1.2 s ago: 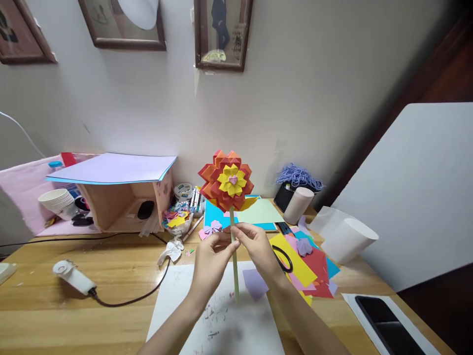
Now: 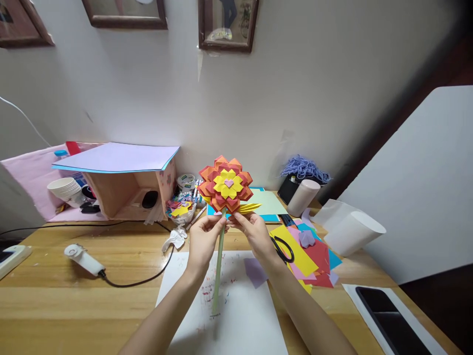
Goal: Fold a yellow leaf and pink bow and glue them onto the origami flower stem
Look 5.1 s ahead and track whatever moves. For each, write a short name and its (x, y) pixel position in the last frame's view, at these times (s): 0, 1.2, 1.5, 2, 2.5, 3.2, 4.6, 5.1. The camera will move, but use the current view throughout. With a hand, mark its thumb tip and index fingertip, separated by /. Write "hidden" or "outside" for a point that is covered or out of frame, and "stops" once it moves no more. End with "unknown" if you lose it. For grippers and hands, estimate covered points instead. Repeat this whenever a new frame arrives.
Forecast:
red and yellow origami flower with green stem: (228, 191) (230, 194) (230, 194) (234, 195) (236, 197) (231, 200) (225, 197) (225, 197)
left hand: (228, 219)/(226, 221) (234, 222)/(232, 220) (232, 222)/(232, 212) (233, 222)/(235, 218) (236, 224)/(235, 213) (217, 212)/(221, 214) (227, 220)/(221, 214) (227, 219)/(220, 212)
right hand: (236, 213)/(232, 212) (244, 210)/(238, 208) (244, 210)/(236, 210) (241, 214)/(238, 205) (239, 215)/(237, 207) (235, 219)/(233, 210) (251, 206)/(241, 203) (246, 210)/(244, 211)

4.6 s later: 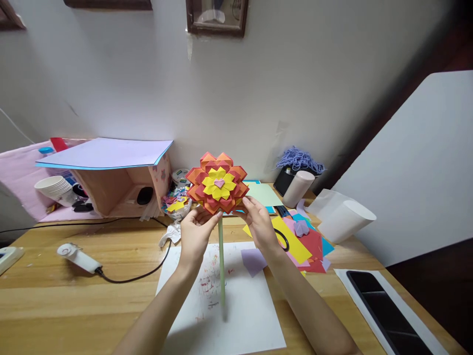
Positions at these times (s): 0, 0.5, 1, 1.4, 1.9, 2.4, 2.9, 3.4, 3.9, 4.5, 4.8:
left hand: (222, 213)/(215, 208) (221, 212)/(215, 206) (219, 212)/(213, 204) (221, 213)/(212, 205) (219, 217)/(213, 210) (220, 214)/(218, 208) (206, 205)/(207, 205) (208, 205)/(205, 213) (205, 204)/(198, 200) (203, 205)/(201, 200) (202, 206)/(200, 203)
right hand: (245, 199)/(235, 196) (241, 202)/(239, 204) (238, 204)/(237, 207) (241, 202)/(232, 202) (219, 219)/(219, 211) (223, 217)/(221, 209) (220, 219)/(219, 211) (224, 216)/(222, 209) (221, 217)/(219, 211) stops

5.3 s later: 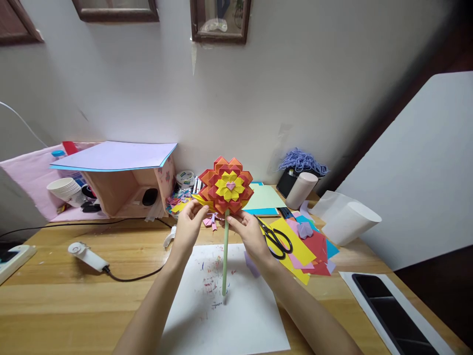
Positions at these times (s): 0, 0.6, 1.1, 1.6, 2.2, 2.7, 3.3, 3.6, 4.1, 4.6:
red and yellow origami flower with green stem: (228, 193) (233, 191) (227, 191) (224, 190) (216, 187) (208, 184) (222, 193) (222, 193) (220, 191) (217, 190)
left hand: (211, 205)/(208, 204) (232, 216)/(231, 210) (230, 216)/(229, 208) (228, 215)/(222, 207) (222, 212)/(217, 206) (214, 206)/(214, 205) (227, 213)/(228, 210) (227, 214)/(228, 210) (224, 213)/(224, 207) (222, 211)/(223, 206)
right hand: (227, 215)/(224, 210) (232, 212)/(230, 207) (230, 212)/(225, 206) (230, 212)/(224, 205) (222, 220)/(219, 219) (216, 232)/(216, 234) (242, 202)/(236, 201) (242, 202)/(241, 203) (240, 205)/(242, 209) (225, 224)/(220, 223)

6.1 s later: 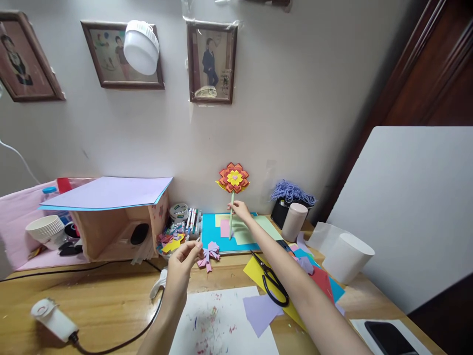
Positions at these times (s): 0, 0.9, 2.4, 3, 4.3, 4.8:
pink paper bow: (204, 259) (204, 259) (204, 259) (204, 259) (202, 266) (183, 298)
purple paper bow: (212, 251) (212, 251) (212, 251) (212, 251) (216, 257) (215, 281)
left hand: (202, 245)/(202, 248) (221, 255)/(225, 254) (227, 264)/(234, 257) (212, 250)/(211, 255) (201, 257)/(203, 263) (174, 292)/(176, 294)
right hand: (227, 203)/(227, 202) (225, 257)/(220, 251) (237, 256)/(234, 257) (238, 247)/(238, 248) (224, 256)/(225, 255) (227, 213)/(228, 213)

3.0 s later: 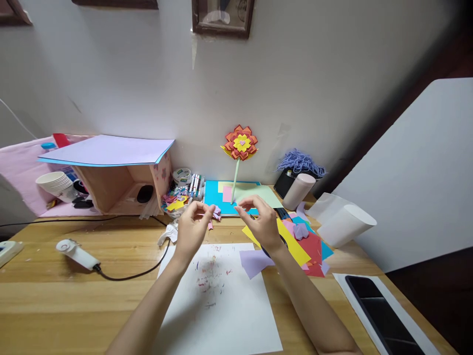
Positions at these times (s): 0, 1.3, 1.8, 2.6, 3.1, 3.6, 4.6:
red and yellow origami flower with green stem: (241, 146) (241, 146) (240, 144) (230, 188) (231, 194) stops
pink paper bow: (211, 224) (203, 223) (186, 246) (181, 251) (150, 268) (55, 315) (69, 313)
purple paper bow: (217, 212) (216, 217) (215, 237) stops
white hot glue gun: (77, 254) (77, 254) (77, 254) (77, 254) (77, 254) (77, 254) (108, 291)
left hand: (214, 208)/(212, 213) (202, 216)/(204, 221) (177, 242)/(180, 244) (177, 249)/(180, 245) (141, 270)/(149, 265) (39, 318)/(49, 313) (60, 313)/(55, 307)
right hand: (239, 208)/(239, 209) (224, 217)/(225, 216) (230, 179)/(231, 179) (249, 210)/(251, 216) (231, 216)/(229, 217) (94, 270)/(100, 257) (108, 310)/(110, 307)

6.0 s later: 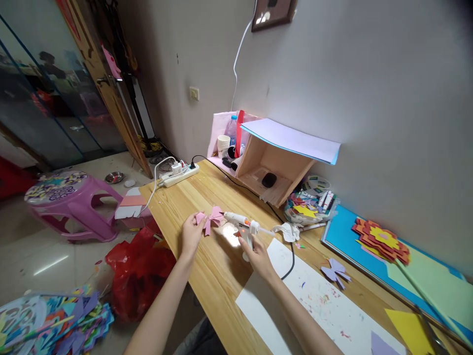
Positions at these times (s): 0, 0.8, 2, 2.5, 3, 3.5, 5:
pink paper bow: (209, 219) (245, 235) (307, 255) (308, 255) (309, 257) (310, 257) (311, 260)
purple paper bow: (336, 272) (336, 272) (325, 269) (317, 267) (316, 265) (319, 265) (318, 269)
white hot glue gun: (243, 225) (224, 193) stops
left hand: (207, 216)/(203, 211) (243, 232)/(237, 223) (312, 256)/(300, 241) (317, 258)/(309, 245) (317, 255)/(309, 246) (326, 264)/(311, 249) (324, 265)/(310, 251)
right hand: (241, 237)/(236, 236) (242, 216)/(242, 209) (341, 276)/(333, 275) (332, 268)/(326, 270) (330, 268)/(326, 268) stops

